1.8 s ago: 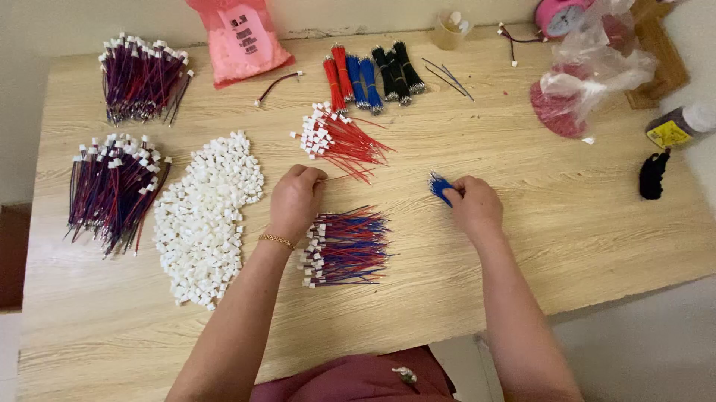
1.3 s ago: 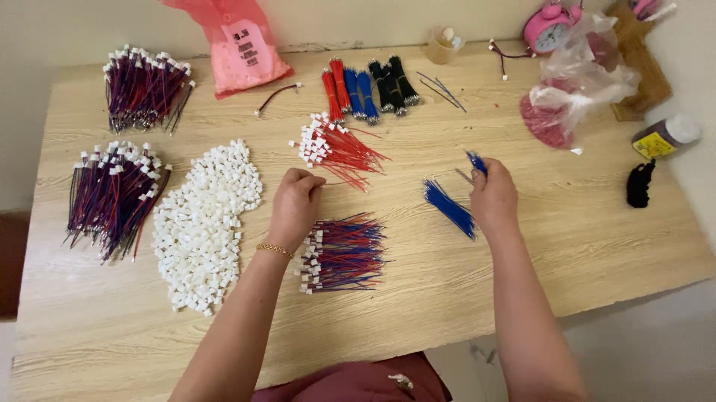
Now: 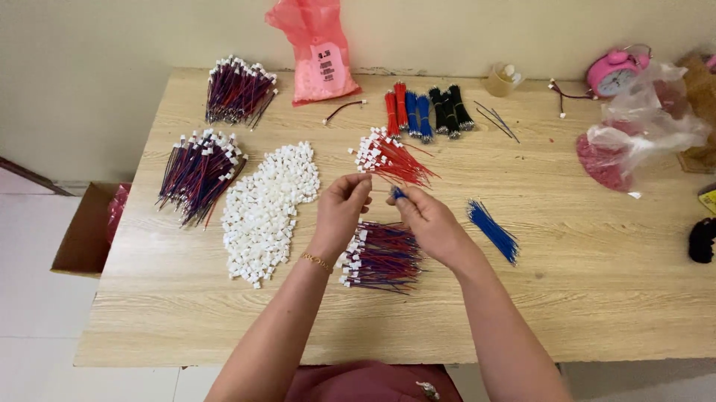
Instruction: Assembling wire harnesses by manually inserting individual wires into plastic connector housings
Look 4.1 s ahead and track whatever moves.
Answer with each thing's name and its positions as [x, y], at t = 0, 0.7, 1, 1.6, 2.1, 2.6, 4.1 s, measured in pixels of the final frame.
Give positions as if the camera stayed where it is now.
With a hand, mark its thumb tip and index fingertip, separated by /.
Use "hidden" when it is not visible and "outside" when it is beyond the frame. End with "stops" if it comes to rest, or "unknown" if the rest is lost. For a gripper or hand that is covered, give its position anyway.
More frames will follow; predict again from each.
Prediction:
small bunch of blue wires: [399, 195] [406, 201] [402, 206] [399, 206] [397, 211] [397, 205] [440, 201]
red wire with white connector: [380, 182] [389, 201] [385, 206] [375, 206] [375, 208] [376, 208] hidden
left hand: [368, 183]/[369, 179] [383, 201]/[385, 198] [378, 207]/[379, 202] [361, 204]/[366, 190] [360, 205]/[366, 189] [363, 205]/[366, 189] [401, 214]/[403, 211]
right hand: [399, 198]/[391, 202] [388, 204]/[390, 204] [388, 207]/[390, 211] [383, 209]/[390, 204] [381, 210]/[387, 207] [383, 205]/[389, 205] [428, 204]/[432, 206]

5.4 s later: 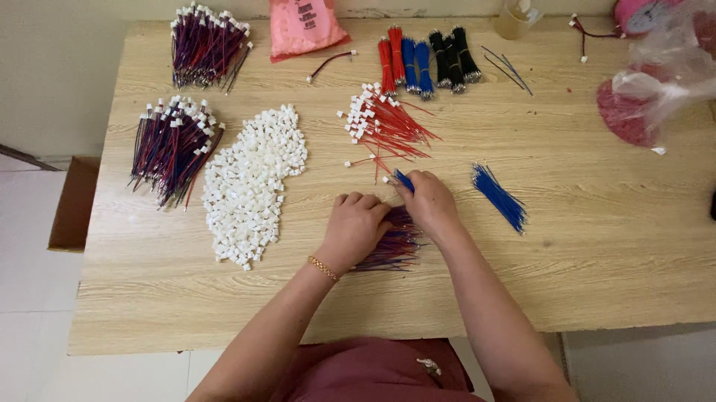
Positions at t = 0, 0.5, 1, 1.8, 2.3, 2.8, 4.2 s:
small bunch of blue wires: [405, 182] [421, 177] [424, 183] [394, 197] [393, 197] [392, 196] [402, 181]
red wire with white connector: [392, 184] [400, 186] [399, 183] [372, 207] [371, 205] [372, 205] hidden
left hand: [390, 225]/[387, 211] [387, 181]/[383, 177] [389, 181]/[391, 175] [362, 201]/[367, 189] [359, 199]/[364, 189] [362, 202]/[366, 193] [353, 171]/[349, 163]
right hand: [398, 186]/[407, 182] [412, 181]/[417, 176] [412, 192]/[416, 189] [378, 202]/[387, 200] [378, 206]/[386, 202] [381, 203]/[389, 198] [398, 185]/[395, 192]

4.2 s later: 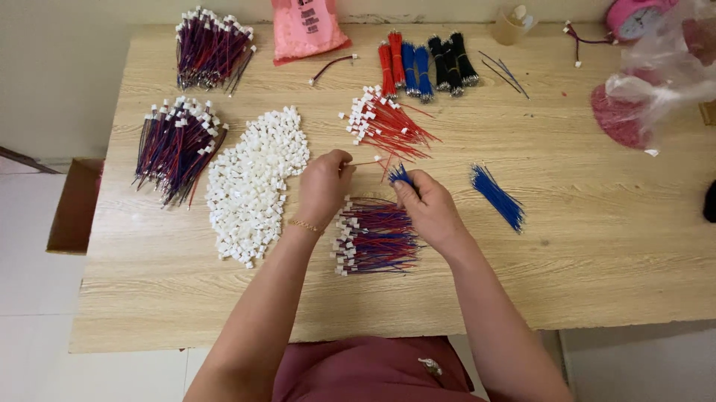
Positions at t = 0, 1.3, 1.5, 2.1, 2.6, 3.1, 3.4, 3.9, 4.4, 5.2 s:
small bunch of blue wires: [403, 179] [394, 193] [394, 192] [393, 189] [390, 188] [389, 188] [391, 186] [394, 184] [425, 164] [407, 183]
red wire with white connector: [365, 163] [376, 200] [376, 199] [376, 198] [375, 197] [375, 195] [377, 194] [381, 193] [391, 198] hidden
red wire with white connector: [387, 168] [387, 168] [387, 168] [387, 168] [387, 168] [387, 168] [387, 168] [387, 168] [393, 178] [389, 183]
left hand: [354, 170]/[350, 163] [364, 192]/[370, 183] [364, 193]/[370, 183] [365, 193]/[371, 184] [362, 193]/[368, 185] [365, 192]/[370, 183] [368, 191]/[372, 183] [372, 194]/[375, 185] [372, 170]/[379, 164] [381, 190]/[384, 181]
right hand: [399, 182]/[395, 189] [383, 197]/[386, 190] [382, 197]/[384, 193] [382, 196]/[392, 195] [381, 195]/[391, 198] [382, 198]/[390, 196] [386, 192]/[394, 193] [385, 189]/[390, 199] [418, 166]/[414, 175] [394, 185]/[396, 187]

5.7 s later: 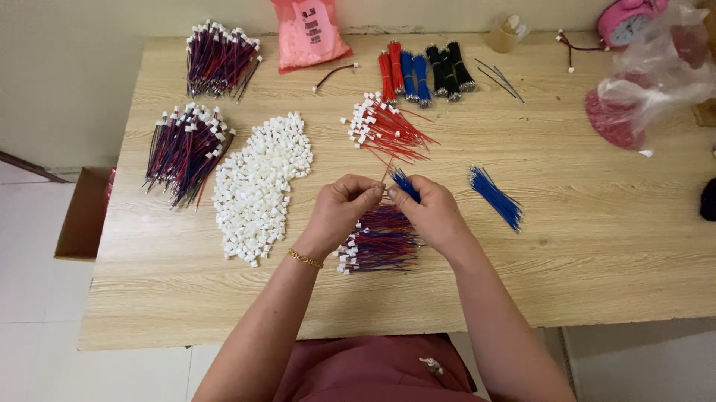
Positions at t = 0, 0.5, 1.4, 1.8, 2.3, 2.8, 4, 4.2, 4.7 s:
small bunch of blue wires: [406, 185] [403, 184] [393, 186] [448, 152] [439, 161] [430, 158] [397, 174] [397, 174] [392, 173]
red wire with white connector: hidden hidden hidden hidden [409, 139] [395, 163] [376, 178] stops
left hand: [379, 190]/[379, 187] [369, 190]/[372, 177] [376, 193]/[377, 181] [358, 182]/[359, 174] [408, 138]/[399, 128] [398, 132]/[404, 126] [362, 174]/[369, 167] stops
right hand: [389, 189]/[391, 194] [386, 191]/[391, 190] [382, 189]/[388, 192] [439, 155]/[428, 163] [434, 165]/[429, 175] [426, 160]/[422, 172] [382, 178]/[385, 183] [384, 178]/[387, 186] [382, 179]/[390, 180]

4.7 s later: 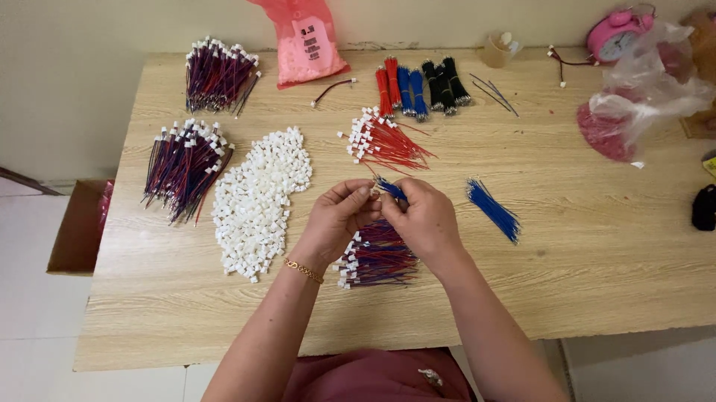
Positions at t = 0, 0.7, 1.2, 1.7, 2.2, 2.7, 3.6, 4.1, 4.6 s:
small bunch of blue wires: [393, 190] [425, 168] [417, 175] [407, 180] [406, 194] [403, 198] [395, 200] [429, 167] [414, 178]
red wire with white connector: [377, 193] [383, 209] hidden hidden hidden hidden hidden hidden hidden
red wire with white connector: [371, 171] [371, 171] [376, 173] [382, 176] [385, 199] [380, 201] [380, 205] [383, 210] hidden
left hand: [366, 189]/[372, 184] [361, 199]/[361, 195] [352, 156]/[355, 154] [364, 172]/[366, 170] [378, 201]/[378, 194] [367, 200]/[370, 186] [374, 204]/[376, 194] [359, 195]/[361, 187] [361, 165]/[355, 161]
right hand: [383, 195]/[391, 196] [416, 174]/[408, 183] [412, 181]/[413, 191] [399, 183]/[396, 183] [392, 200]/[393, 196] [390, 205]/[392, 203] [385, 202]/[391, 204] [421, 173]/[413, 181] [409, 180]/[407, 186]

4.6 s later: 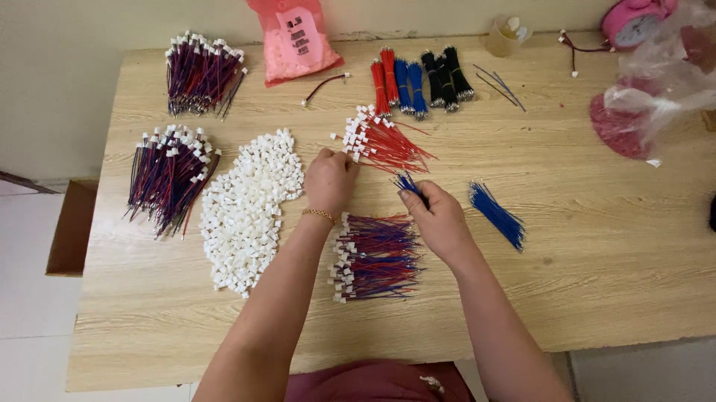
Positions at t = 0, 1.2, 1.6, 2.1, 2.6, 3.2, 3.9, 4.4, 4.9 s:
small bunch of blue wires: [412, 189] [398, 219] [403, 216] [400, 216] [398, 216] [403, 203] [392, 207] [391, 215] [400, 214]
red wire with white connector: [378, 168] [378, 234] [378, 236] [376, 238] [377, 238] [382, 233] hidden hidden hidden
red wire with white connector: hidden hidden hidden hidden hidden [371, 200] [364, 197] [373, 211] [377, 217]
left hand: [356, 168]/[349, 164] [369, 218]/[373, 212] [363, 215]/[375, 209] [361, 213]/[374, 211] [364, 218]/[377, 212] [364, 221]/[368, 215] [347, 200]/[345, 194] [364, 216]/[369, 208] [362, 215]/[369, 207]
right hand: [405, 192]/[404, 197] [384, 223]/[385, 221] [387, 226]/[391, 222] [382, 228]/[388, 225] [381, 226]/[389, 225] [399, 212]/[396, 225] [388, 214]/[386, 218] [382, 221]/[381, 221] [383, 223]/[385, 220]

